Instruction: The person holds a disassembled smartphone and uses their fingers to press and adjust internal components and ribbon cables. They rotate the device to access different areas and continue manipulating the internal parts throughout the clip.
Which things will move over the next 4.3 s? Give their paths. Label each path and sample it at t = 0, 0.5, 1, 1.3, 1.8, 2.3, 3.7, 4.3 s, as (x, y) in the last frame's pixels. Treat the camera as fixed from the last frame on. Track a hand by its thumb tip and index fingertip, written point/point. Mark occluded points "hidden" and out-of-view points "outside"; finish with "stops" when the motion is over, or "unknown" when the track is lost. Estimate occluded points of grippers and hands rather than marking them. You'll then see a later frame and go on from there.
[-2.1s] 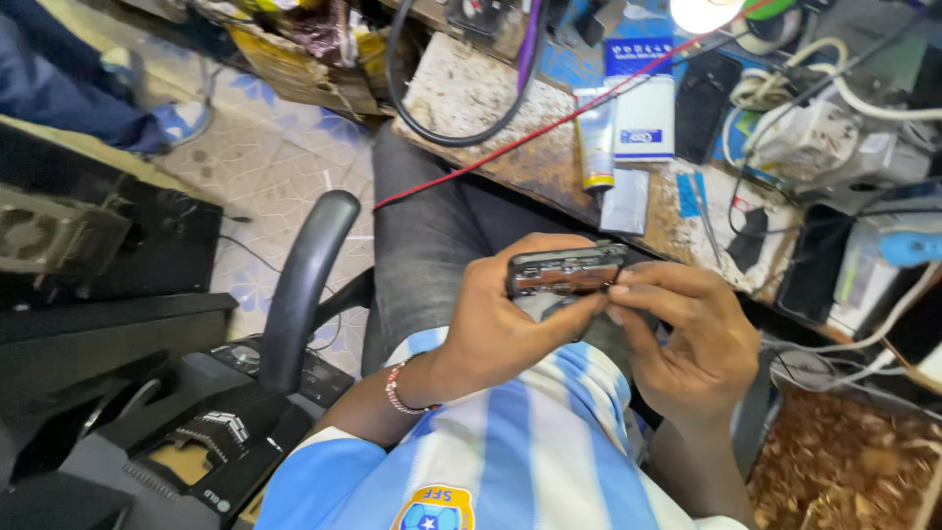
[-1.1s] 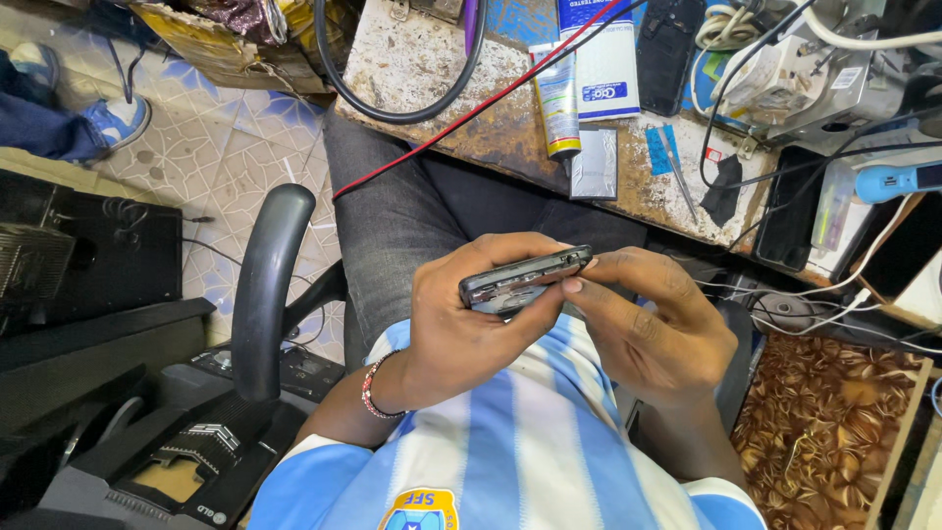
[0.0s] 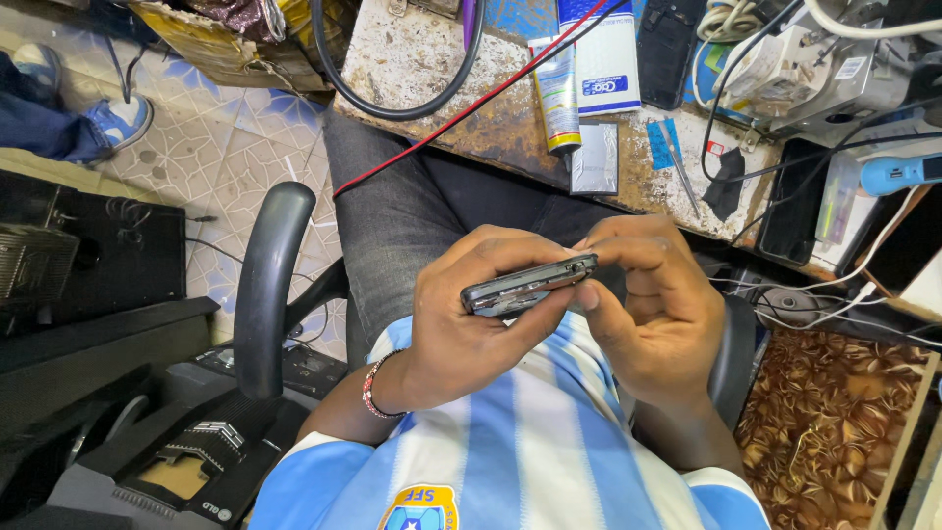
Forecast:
disassembled smartphone: (528, 284) (534, 287) (530, 288) (529, 287) (531, 289) (531, 291) (503, 266) (486, 241)
left hand: (574, 287)/(563, 254) (581, 284)/(569, 255) (578, 285)/(565, 256) (576, 283)/(563, 254) (578, 289)/(566, 256) (577, 290)/(567, 258) (562, 277)/(542, 246) (487, 231)/(515, 177)
right hand: (586, 286)/(589, 260) (579, 276)/(585, 260) (575, 278)/(579, 259) (574, 276)/(578, 261) (570, 280)/(578, 259) (570, 283)/(576, 262) (595, 287)/(582, 239) (563, 288)/(539, 287)

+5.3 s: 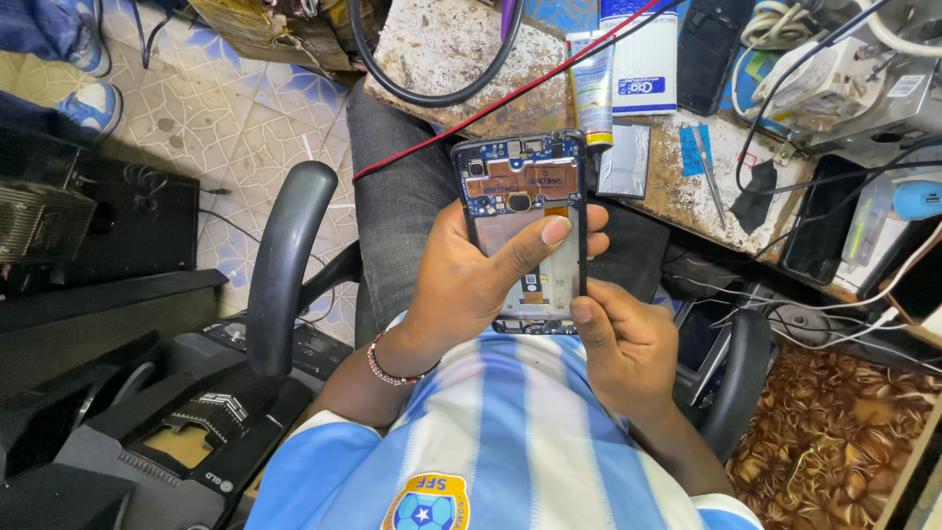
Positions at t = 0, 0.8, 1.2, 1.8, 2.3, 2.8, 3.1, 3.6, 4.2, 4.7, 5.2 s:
disassembled smartphone: (524, 233) (533, 232) (537, 231) (536, 226) (529, 220) (526, 220) (525, 220) (526, 220) (470, 155) (498, 168) (513, 187)
flat silver phone battery: (624, 160) (624, 160) (624, 160) (624, 160) (624, 160) (624, 160) (624, 160) (624, 160) (624, 160) (636, 153) (732, 210)
left hand: (562, 228)/(576, 197) (564, 249)/(583, 186) (561, 257)/(587, 178) (552, 232)/(576, 170) (535, 224)/(567, 167) (535, 226)/(564, 168) (529, 223)/(562, 166) (524, 217)/(566, 168) (388, 90)/(508, 87) (438, 103)/(542, 120) (456, 117)/(555, 132)
right hand: (581, 304)/(562, 294) (592, 304)/(568, 290) (599, 301)/(571, 295) (632, 297)/(569, 273) (595, 317)/(548, 294) (586, 310)/(546, 298) (579, 312)/(550, 289) (580, 300)/(541, 307) (609, 188)/(640, 154) (623, 198)/(637, 154) (739, 221)/(718, 216)

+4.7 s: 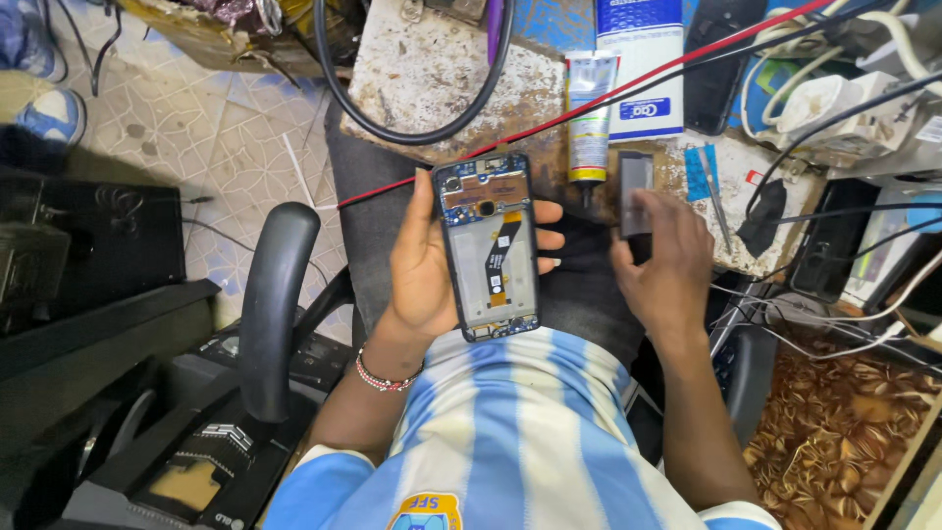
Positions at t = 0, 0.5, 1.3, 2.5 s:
disassembled smartphone: (489, 246) (506, 262) (539, 285) (537, 295)
flat silver phone battery: (636, 193) (741, 276) (544, 313) (538, 321)
left hand: (419, 178)/(534, 192) (440, 191)/(549, 202) (479, 214)/(579, 228) (464, 235)/(582, 254)
right hand: (622, 240)/(637, 197) (747, 293)/(725, 283) (572, 325)/(564, 313) (558, 339)/(549, 328)

